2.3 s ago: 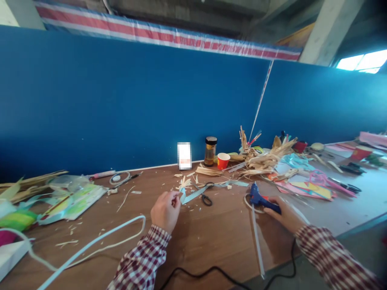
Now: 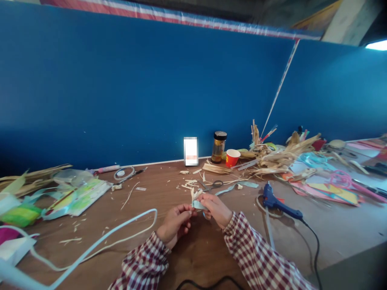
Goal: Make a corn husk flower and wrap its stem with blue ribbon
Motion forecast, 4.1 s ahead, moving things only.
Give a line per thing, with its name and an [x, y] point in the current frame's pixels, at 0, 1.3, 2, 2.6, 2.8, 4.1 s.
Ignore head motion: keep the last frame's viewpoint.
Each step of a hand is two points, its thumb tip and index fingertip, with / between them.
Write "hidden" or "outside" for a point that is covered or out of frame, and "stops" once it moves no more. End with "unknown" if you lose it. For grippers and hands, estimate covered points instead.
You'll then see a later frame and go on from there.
right hand: [200, 202]/[197, 205] [197, 205]/[198, 213] [194, 208]/[194, 212] [198, 207]/[192, 209] [200, 205]/[193, 209] [196, 208]/[188, 210]

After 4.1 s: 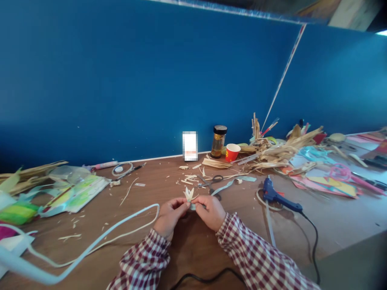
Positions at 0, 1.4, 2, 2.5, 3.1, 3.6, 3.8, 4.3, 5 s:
left hand: [191, 203]/[190, 202] [188, 201]/[184, 202] [190, 202]/[187, 200] [191, 202]/[189, 201] [192, 204]/[187, 202] [192, 204]/[188, 202] [192, 203]/[190, 200] [187, 203]/[184, 191] [192, 204]/[193, 201]

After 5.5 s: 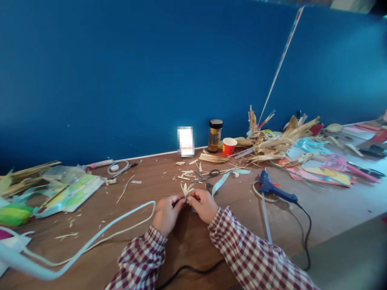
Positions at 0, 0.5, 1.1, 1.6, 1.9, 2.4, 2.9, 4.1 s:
corn husk flower: [186, 191] [184, 190] [185, 191] [184, 191] [185, 191] [185, 191] [177, 187] [163, 185]
light blue ribbon: [219, 184] [220, 184] [219, 184] [219, 184] [219, 184] [219, 184] [221, 182] [208, 176]
left hand: [186, 199]/[189, 197] [187, 198]/[189, 201] [187, 200]/[187, 201] [186, 198]/[185, 195] [187, 199]/[185, 197] [188, 198]/[185, 197] [181, 195]/[179, 195] [169, 190]/[168, 190]
right hand: [189, 198]/[188, 202] [188, 197]/[187, 200] [188, 199]/[186, 202] [186, 199]/[185, 200] [188, 200]/[187, 201] [188, 201]/[188, 202] [193, 199]/[196, 198] [251, 150]/[247, 151]

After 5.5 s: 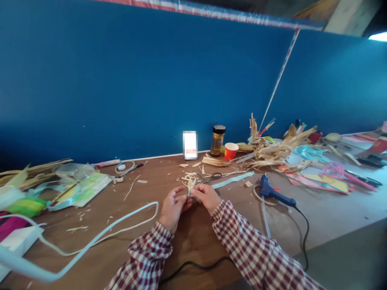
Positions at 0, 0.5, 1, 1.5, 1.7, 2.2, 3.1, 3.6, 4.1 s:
corn husk flower: [190, 187] [191, 187] [190, 188] [188, 187] [188, 188] [189, 187] [188, 192] [187, 190] [182, 187]
left hand: [188, 194]/[183, 188] [188, 196]/[190, 194] [190, 197]/[190, 198] [187, 196]/[187, 198] [188, 197]/[188, 198] [189, 197]/[189, 197] [191, 197]/[189, 198] [190, 196]/[188, 197] [184, 192]/[184, 195]
right hand: [191, 190]/[192, 194] [191, 190]/[193, 195] [191, 192]/[193, 196] [190, 193]/[189, 197] [191, 194]/[189, 196] [190, 193]/[190, 197] [190, 199]/[190, 201] [191, 196]/[189, 197] [193, 192]/[193, 196]

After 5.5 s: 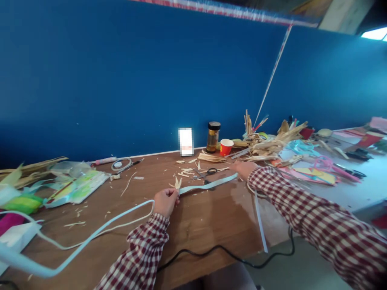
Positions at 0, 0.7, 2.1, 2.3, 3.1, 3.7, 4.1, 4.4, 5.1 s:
blue hot glue gun: [261, 184] [261, 184] [261, 182] [265, 178] [285, 165] [247, 189] [280, 180] [270, 183] [204, 198]
corn husk flower: [177, 184] [182, 192] stops
light blue ribbon: [209, 185] [218, 180] [212, 184] [212, 183] [212, 183] [211, 183] [211, 183] [211, 185] [213, 181]
thin tape ring: [257, 186] [257, 186] [257, 186] [257, 186] [257, 186] [257, 186] [278, 188] [277, 188] [274, 188]
left hand: [180, 190]/[180, 194] [185, 200]/[182, 203] [184, 216]/[185, 208] stops

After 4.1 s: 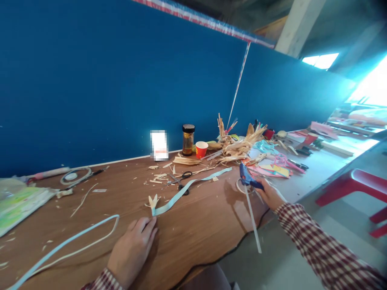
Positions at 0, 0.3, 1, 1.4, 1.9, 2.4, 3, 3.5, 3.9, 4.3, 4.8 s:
blue hot glue gun: [247, 178] [236, 183] [173, 206] [171, 207] [168, 205] [166, 203] [167, 201] [170, 202] [171, 202] [171, 202] [168, 201]
right hand: [257, 187]/[254, 183] [240, 191]/[237, 179] [181, 208]/[181, 224] [179, 209]/[181, 226] [176, 204]/[179, 219] [174, 204]/[179, 218] [175, 203]/[179, 215] [177, 203]/[182, 217] [178, 203]/[184, 220] [178, 203]/[182, 217] [177, 201]/[180, 214]

